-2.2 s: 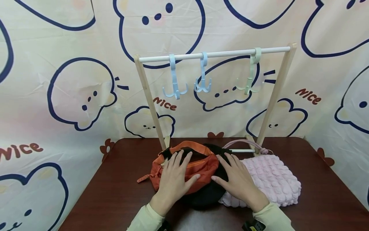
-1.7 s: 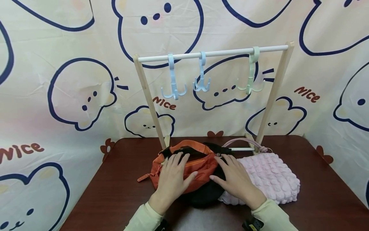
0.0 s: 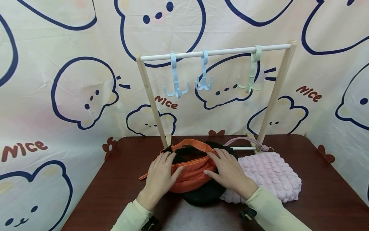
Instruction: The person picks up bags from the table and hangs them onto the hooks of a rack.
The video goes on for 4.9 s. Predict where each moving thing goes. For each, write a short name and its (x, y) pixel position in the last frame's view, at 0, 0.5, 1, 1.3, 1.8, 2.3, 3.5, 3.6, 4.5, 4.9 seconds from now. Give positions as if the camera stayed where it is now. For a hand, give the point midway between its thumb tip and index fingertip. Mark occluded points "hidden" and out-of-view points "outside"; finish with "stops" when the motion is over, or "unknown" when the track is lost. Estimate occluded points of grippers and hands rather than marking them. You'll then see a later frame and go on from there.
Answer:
left hand: (176, 160) (174, 158) (171, 155) (169, 153) (167, 152) stops
right hand: (202, 162) (201, 160) (200, 157) (200, 156) (201, 154) (201, 153) (202, 149) stops

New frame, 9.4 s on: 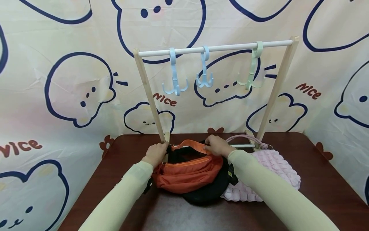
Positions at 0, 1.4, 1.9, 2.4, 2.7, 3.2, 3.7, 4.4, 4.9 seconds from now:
left hand: (163, 150) (160, 149) (159, 149) (159, 150) (158, 150) (157, 151) (156, 151) (155, 148) (154, 148)

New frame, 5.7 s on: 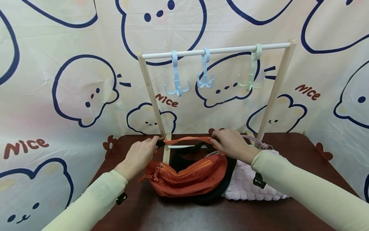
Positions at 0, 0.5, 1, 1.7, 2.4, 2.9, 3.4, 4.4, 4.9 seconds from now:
orange waist bag: (186, 178) (186, 176) (186, 175) (186, 171) (186, 168) (185, 167) (185, 166) (184, 164) (185, 162)
left hand: (154, 145) (152, 144) (152, 144) (151, 143) (151, 141) (151, 139) (152, 135) (154, 132) (155, 129)
right hand: (207, 141) (207, 139) (208, 138) (207, 136) (206, 134) (205, 132) (204, 131) (203, 127) (204, 124)

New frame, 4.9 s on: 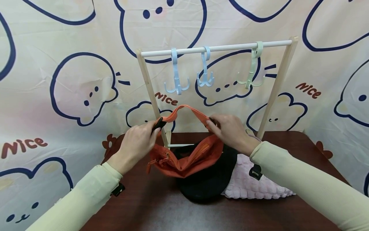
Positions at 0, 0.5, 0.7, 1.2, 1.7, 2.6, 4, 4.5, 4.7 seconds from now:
orange waist bag: (184, 161) (185, 160) (185, 159) (183, 157) (182, 154) (181, 149) (178, 147) stops
left hand: (155, 128) (153, 126) (154, 125) (152, 120) (152, 116) (152, 109) stops
right hand: (204, 123) (204, 122) (204, 121) (202, 116) (201, 113) (201, 108) (196, 107) stops

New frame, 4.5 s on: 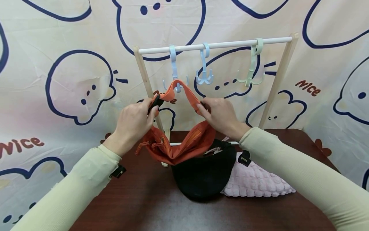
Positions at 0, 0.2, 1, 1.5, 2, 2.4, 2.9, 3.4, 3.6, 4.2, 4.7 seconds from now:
left hand: (151, 106) (151, 107) (153, 108) (153, 110) (154, 113) (154, 114) (156, 114) (158, 114) (159, 113) stops
right hand: (195, 107) (194, 108) (195, 109) (194, 111) (193, 111) (192, 113) (190, 113) stops

